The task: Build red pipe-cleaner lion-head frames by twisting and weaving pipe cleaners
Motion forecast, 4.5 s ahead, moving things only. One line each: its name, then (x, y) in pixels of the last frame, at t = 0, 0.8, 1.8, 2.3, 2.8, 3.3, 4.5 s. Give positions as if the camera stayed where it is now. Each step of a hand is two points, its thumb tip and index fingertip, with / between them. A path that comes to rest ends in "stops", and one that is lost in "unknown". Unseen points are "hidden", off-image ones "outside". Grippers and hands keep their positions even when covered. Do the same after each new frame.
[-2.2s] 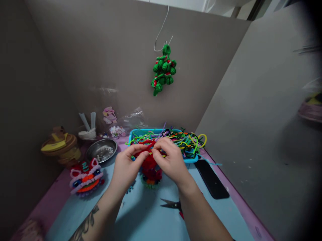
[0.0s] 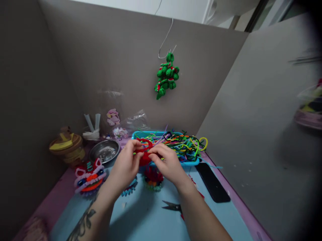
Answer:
red pipe-cleaner lion-head frame: (143, 152) (146, 145) (146, 170) (145, 151) (146, 152) (145, 157) (146, 163)
left hand: (140, 152)/(140, 148) (138, 155)/(141, 158) (145, 161)/(143, 160) (139, 157)/(141, 158) (140, 159)/(144, 160) (139, 157)/(141, 156) (139, 158)/(137, 157)
right hand: (150, 154)/(148, 158) (150, 163)/(145, 166) (152, 170)/(145, 170) (149, 162)/(152, 172) (149, 166)/(147, 167) (150, 161)/(149, 165) (154, 165)/(146, 164)

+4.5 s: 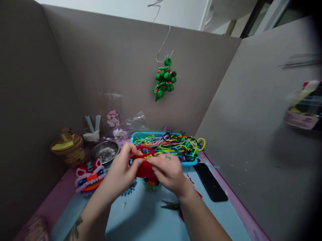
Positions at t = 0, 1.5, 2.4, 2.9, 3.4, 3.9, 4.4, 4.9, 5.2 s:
red pipe-cleaner lion-head frame: (144, 163) (144, 170) (147, 171) (147, 166) (145, 164) (146, 168) (147, 163) (146, 161) (146, 160)
left hand: (138, 158)/(136, 157) (140, 158)/(140, 156) (143, 157)/(149, 158) (147, 164)/(150, 161) (145, 160)/(147, 158) (147, 164)/(149, 161) (146, 157)/(143, 164) (144, 154)/(140, 161) (144, 154)/(140, 161)
right hand: (153, 164)/(145, 163) (151, 166)/(146, 166) (156, 161)/(150, 161) (156, 161)/(149, 162) (155, 157)/(150, 152) (154, 161)/(153, 164) (162, 152)/(157, 149) (159, 154)/(157, 156) (158, 154)/(157, 154)

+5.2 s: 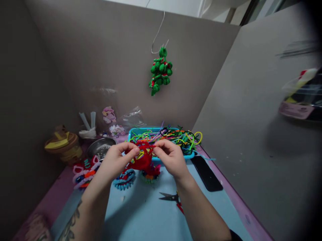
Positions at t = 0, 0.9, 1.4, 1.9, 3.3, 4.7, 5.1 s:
red pipe-cleaner lion-head frame: (142, 155) (144, 152) (146, 151) (144, 145) (151, 157) (148, 155) (150, 158)
left hand: (140, 149)/(136, 156) (139, 146)/(139, 149) (142, 146)/(142, 150) (143, 147)/(143, 149) (143, 150)/(147, 153) (142, 151)/(145, 150) (144, 154)/(148, 153)
right hand: (154, 149)/(154, 149) (146, 159)/(150, 156) (151, 150)/(153, 144) (149, 153)/(145, 154) (155, 151)/(154, 157) (152, 148)/(149, 148) (153, 149)/(149, 151)

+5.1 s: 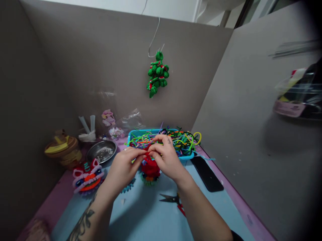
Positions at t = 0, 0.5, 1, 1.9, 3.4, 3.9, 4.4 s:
red pipe-cleaner lion-head frame: (149, 159) (146, 151) (144, 147) (148, 151) (143, 161) (143, 160) (147, 159)
left hand: (143, 156)/(147, 155) (141, 152)/(143, 151) (141, 152)/(144, 150) (143, 152)/(146, 151) (138, 151)/(140, 144) (139, 154)/(142, 156) (145, 157)/(149, 152)
right hand: (152, 151)/(148, 153) (153, 153)/(146, 150) (144, 154)/(147, 157) (152, 146)/(152, 147) (149, 154)/(148, 157) (151, 153)/(152, 156) (150, 155)/(148, 158)

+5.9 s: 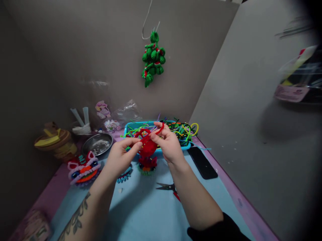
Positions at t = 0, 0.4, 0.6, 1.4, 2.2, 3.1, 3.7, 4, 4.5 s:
red pipe-cleaner lion-head frame: (146, 143) (147, 141) (148, 142) (147, 143) (141, 142) (142, 145) (142, 142) (142, 139) (143, 135)
left hand: (142, 144)/(143, 146) (142, 144)/(143, 146) (142, 145)/(144, 147) (141, 143)/(142, 141) (137, 143)/(138, 144) (137, 141)/(138, 142) (139, 142)/(139, 145) (137, 141)/(137, 143) (139, 141)/(140, 138)
right hand: (149, 134)/(150, 137) (153, 131)/(154, 134) (152, 131)/(154, 138) (147, 135)/(149, 144) (149, 137)/(146, 137) (143, 146)/(139, 142) (142, 143)/(142, 143) (143, 145)/(139, 144) (143, 141)/(139, 140)

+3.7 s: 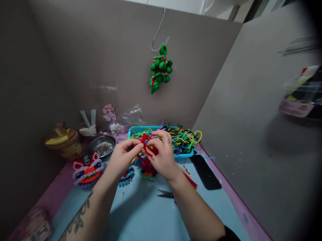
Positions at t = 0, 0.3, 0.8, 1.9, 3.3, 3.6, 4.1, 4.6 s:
red pipe-cleaner lion-head frame: (147, 147) (147, 143) (148, 139) (150, 149) (147, 145) (149, 147) (148, 149) (146, 149)
right hand: (147, 148)/(147, 147) (148, 150)/(144, 148) (148, 145)/(144, 144) (156, 139)/(156, 142) (148, 142)/(148, 145) (150, 141)/(152, 143) (154, 140)/(152, 140) (150, 146)/(146, 145)

